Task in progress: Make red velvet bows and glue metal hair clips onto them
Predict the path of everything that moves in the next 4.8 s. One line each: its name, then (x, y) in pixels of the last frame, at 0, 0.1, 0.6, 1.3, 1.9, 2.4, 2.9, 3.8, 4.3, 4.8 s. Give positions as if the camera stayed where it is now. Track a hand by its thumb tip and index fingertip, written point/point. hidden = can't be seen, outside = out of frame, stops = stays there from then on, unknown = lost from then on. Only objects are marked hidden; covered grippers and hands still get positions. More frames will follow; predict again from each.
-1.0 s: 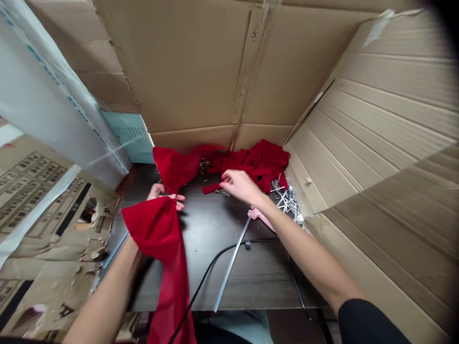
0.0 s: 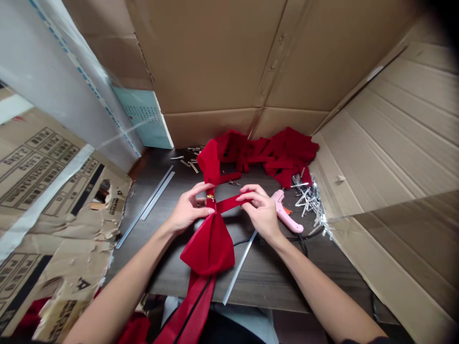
large red velvet bow: (212, 199) (213, 199) (218, 202) (220, 205) (221, 204) (222, 205) (222, 206) (222, 208) (228, 211) (233, 210)
narrow red velvet strip: (229, 203) (232, 199) (228, 201) (230, 206) (233, 206) (234, 206) (233, 209) (230, 209) (225, 214) (221, 206)
left hand: (216, 212)/(215, 186) (217, 214)/(216, 187) (222, 218)/(222, 191) (225, 221)/(224, 193) (226, 223)/(225, 194) (226, 225)/(226, 194) (227, 223)/(227, 197) (230, 221)/(229, 198) (233, 226)/(233, 201) (233, 214)/(223, 194)
right hand: (243, 201)/(237, 201) (243, 201)/(234, 197) (231, 213)/(223, 202) (231, 206)/(234, 204) (233, 208)/(231, 206) (241, 208)/(233, 206) (241, 214)/(229, 206) (230, 208)/(238, 208) (225, 213)/(230, 206) (231, 211)/(234, 213)

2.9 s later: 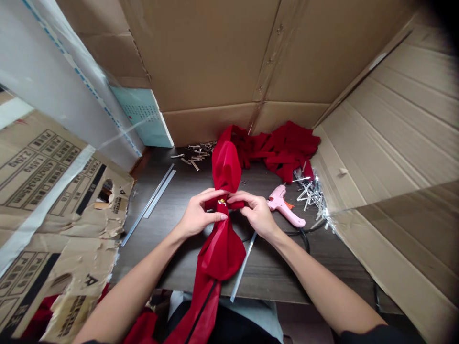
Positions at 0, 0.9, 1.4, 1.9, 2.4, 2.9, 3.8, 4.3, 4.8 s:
large red velvet bow: (222, 203) (223, 204) (229, 207) (233, 205) (237, 202) (236, 207) (235, 202) (230, 202) (231, 207)
narrow red velvet strip: (234, 204) (230, 205) (226, 210) (222, 203) (226, 201) (229, 203) (235, 203) (231, 202) (236, 208)
left hand: (228, 219)/(227, 193) (231, 217)/(229, 194) (234, 221)/(233, 197) (233, 210)/(223, 190) (237, 212)/(233, 207) (236, 211)/(226, 209) (234, 203)/(230, 204) (232, 206)/(227, 200) (233, 212)/(232, 207)
right hand: (242, 210)/(229, 202) (231, 204)/(239, 204) (226, 209)/(230, 202) (231, 207)/(235, 209) (234, 203)/(234, 203) (235, 206)/(235, 204) (236, 207)/(241, 204) (230, 206)/(236, 205) (233, 207)/(240, 214)

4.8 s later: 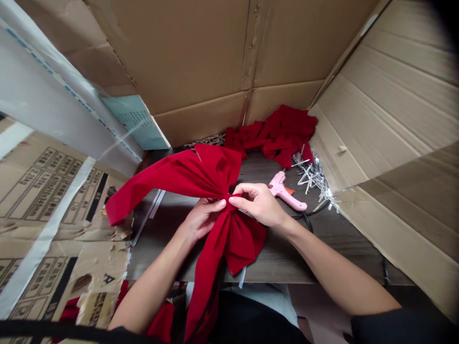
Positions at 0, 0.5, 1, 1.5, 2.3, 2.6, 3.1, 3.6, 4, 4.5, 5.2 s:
large red velvet bow: (227, 199) (228, 200) (227, 206) (227, 204) (224, 205) (226, 199) (222, 200) (223, 202) (221, 203) (227, 205) (236, 186)
narrow red velvet strip: (232, 200) (232, 202) (231, 208) (232, 205) (227, 206) (228, 200) (224, 200) (224, 202) (222, 203) (228, 206) (237, 185)
left hand: (229, 204)/(229, 199) (229, 202)/(232, 198) (224, 209)/(223, 207) (230, 210)/(225, 210) (225, 212)/(221, 209) (227, 204)/(220, 194) (228, 203)/(224, 194) (227, 204)/(224, 194) (225, 207)/(222, 194) (230, 211)/(225, 199) (235, 192)/(229, 191)
right hand: (228, 199)/(236, 204) (231, 196)/(242, 205) (230, 202)/(241, 211) (232, 195)/(240, 201) (226, 200)/(234, 205) (226, 196)/(238, 201) (227, 197)/(232, 202) (225, 196)/(233, 201) (226, 196)/(230, 202) (239, 203)/(237, 196) (243, 185)/(245, 192)

